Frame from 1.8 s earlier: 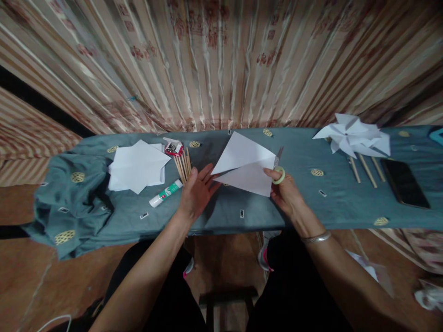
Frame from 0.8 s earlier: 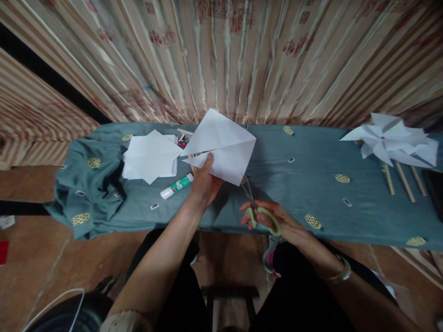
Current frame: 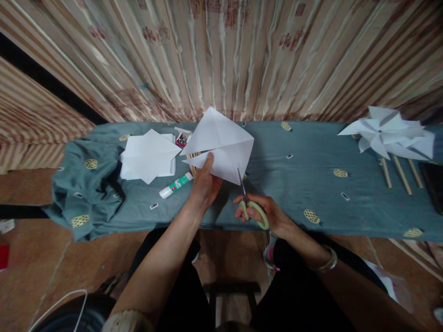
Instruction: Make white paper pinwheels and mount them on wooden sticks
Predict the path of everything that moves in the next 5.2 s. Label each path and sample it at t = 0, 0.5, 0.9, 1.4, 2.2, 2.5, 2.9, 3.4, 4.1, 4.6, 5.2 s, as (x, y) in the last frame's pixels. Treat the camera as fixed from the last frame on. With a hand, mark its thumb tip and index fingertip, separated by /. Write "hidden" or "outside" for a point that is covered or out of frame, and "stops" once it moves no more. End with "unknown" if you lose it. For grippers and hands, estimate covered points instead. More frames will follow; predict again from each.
white paper square with diagonal creases: (220, 147) (221, 146) (220, 146) (219, 147) (222, 147) (222, 147) (225, 150) (227, 151) (228, 152) (230, 153) (221, 150)
left hand: (211, 153)/(211, 147) (211, 154)/(213, 148) (211, 154)/(213, 149) (211, 153)/(211, 146) (213, 155)/(214, 149) (213, 156)/(212, 148) (216, 157)/(218, 150) (218, 159)/(219, 151) (219, 161)/(222, 154) (221, 160)/(222, 155) (214, 156)/(214, 149)
right hand: (243, 210)/(234, 206) (241, 210)/(232, 204) (242, 208)/(232, 203) (239, 208)/(232, 203) (237, 208)/(233, 201) (236, 208)/(233, 201) (237, 206)/(234, 199) (236, 205)/(234, 200) (237, 203)/(234, 199) (238, 202)/(237, 201) (242, 204)/(233, 209)

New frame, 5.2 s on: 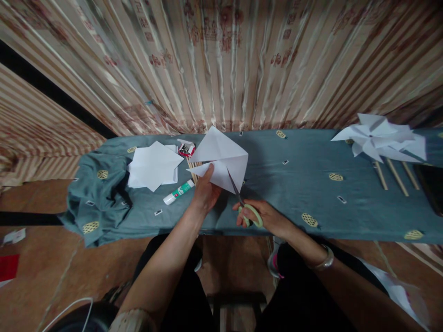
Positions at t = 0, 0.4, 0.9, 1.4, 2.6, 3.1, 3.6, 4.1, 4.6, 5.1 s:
white paper square with diagonal creases: (220, 159) (229, 169) (250, 184) (237, 177) (219, 160) (219, 161) (218, 160) (218, 161) (221, 162) (223, 163)
green-handled scissors: (242, 202) (299, 180) (282, 177) (268, 177) (248, 203) stops
left hand: (213, 164)/(213, 158) (218, 171)/(219, 170) (227, 172)/(240, 178) (233, 176)/(229, 169) (213, 163)/(206, 155) (216, 168)/(207, 155) (215, 167)/(207, 155) (225, 176)/(208, 156) (226, 177)/(210, 162) (228, 179)/(214, 163)
right hand: (240, 208)/(233, 214) (297, 185)/(285, 185) (267, 184)/(270, 180) (253, 181)/(257, 180) (241, 214)/(240, 212) (243, 216)/(240, 212) stops

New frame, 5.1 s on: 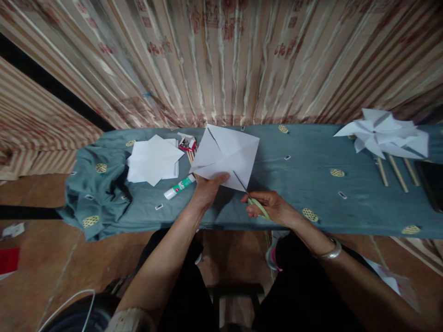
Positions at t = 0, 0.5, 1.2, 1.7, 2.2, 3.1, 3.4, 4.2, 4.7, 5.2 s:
white paper square with diagonal creases: (225, 158) (228, 159) (230, 160) (232, 162) (232, 161) (250, 187) (255, 190) (249, 168) (221, 158) (221, 156)
green-handled scissors: (250, 196) (251, 196) (251, 196) (252, 196) (251, 195) (301, 171) (285, 177) (280, 166) (268, 174) (257, 198)
left hand: (230, 174)/(216, 157) (233, 176)/(222, 160) (235, 179)/(225, 162) (236, 179)/(226, 163) (236, 179)/(224, 162) (249, 204)/(243, 189) (249, 195)/(248, 187) (245, 187)/(245, 174) (205, 158)/(209, 152) (206, 153)/(209, 147)
right hand: (243, 212)/(242, 205) (243, 211)/(242, 205) (243, 210)/(242, 203) (242, 209)/(242, 204) (241, 208)/(243, 206) (293, 175)/(286, 174) (271, 185)/(273, 179) (266, 164)/(267, 166) (266, 173)/(255, 178) (255, 208)/(247, 204)

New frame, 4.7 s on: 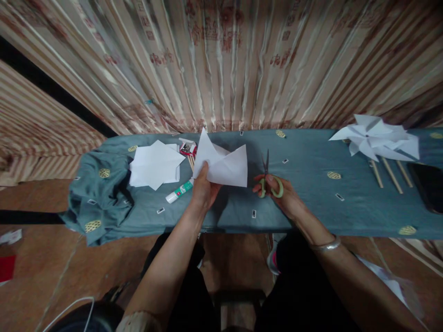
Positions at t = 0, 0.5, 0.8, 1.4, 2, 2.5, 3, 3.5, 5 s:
white paper square with diagonal creases: (221, 162) (221, 160) (223, 160) (224, 160) (223, 159) (222, 159) (229, 162) (228, 161) (236, 165)
green-handled scissors: (267, 177) (257, 201) (256, 200) (255, 199) (255, 199) (255, 200) (256, 198) stops
left hand: (206, 162)/(209, 156) (207, 157)/(210, 151) (209, 158)/(211, 152) (210, 159)/(212, 153) (208, 159)/(210, 150) (208, 158)/(209, 150) (215, 162)/(215, 155) (213, 162)/(216, 154) (221, 165)/(224, 159)
right hand: (265, 177)/(255, 182) (255, 210)/(247, 207) (253, 211)/(246, 208) (252, 211)/(246, 208) (251, 212)/(247, 207) (250, 213)/(247, 207) (250, 211)/(247, 205) (250, 211)/(247, 205) (250, 209)/(243, 194)

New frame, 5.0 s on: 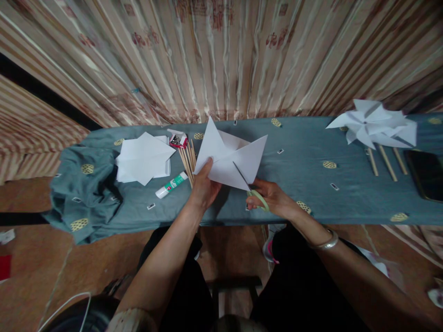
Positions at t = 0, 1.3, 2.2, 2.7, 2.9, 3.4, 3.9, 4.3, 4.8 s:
right hand: (242, 203)/(236, 187) (242, 202)/(236, 188) (243, 201)/(237, 192) (244, 200)/(238, 194) (244, 200)/(238, 194) (244, 200)/(240, 194) (243, 202)/(240, 194) (243, 201)/(245, 198) (247, 209)/(244, 198)

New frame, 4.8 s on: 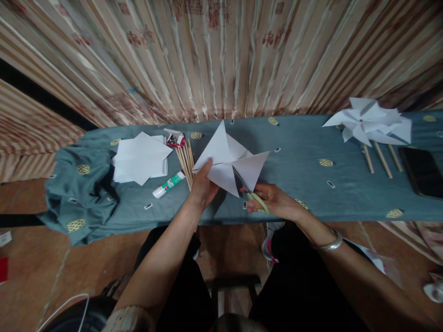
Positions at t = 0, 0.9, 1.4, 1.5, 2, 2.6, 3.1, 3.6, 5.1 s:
white paper square with diagonal creases: (230, 161) (235, 169) (233, 171) (233, 171) (233, 171) (233, 171) (233, 171) (233, 171) (240, 183)
green-handled scissors: (251, 194) (290, 167) (290, 166) (290, 166) (289, 167) (289, 169) (289, 169) (289, 169) hidden
green and white glue stick: (169, 184) (169, 184) (169, 184) (169, 184) (171, 185) (192, 188) (223, 176) (230, 178) (288, 171)
left hand: (213, 158)/(216, 153) (228, 166)/(212, 150) (212, 161)/(208, 148) (214, 167)/(215, 157) (170, 180)/(169, 171) (199, 190)/(201, 182) (217, 184)/(212, 170) (224, 188)/(218, 177) (217, 200)/(225, 202)
right hand: (244, 208)/(241, 197) (290, 179)/(295, 163) (289, 179)/(292, 164) (289, 178)/(291, 163) (292, 173)/(296, 162) (209, 200)/(205, 187) (235, 184)/(232, 172) (240, 182)/(239, 170) (286, 164)/(279, 168)

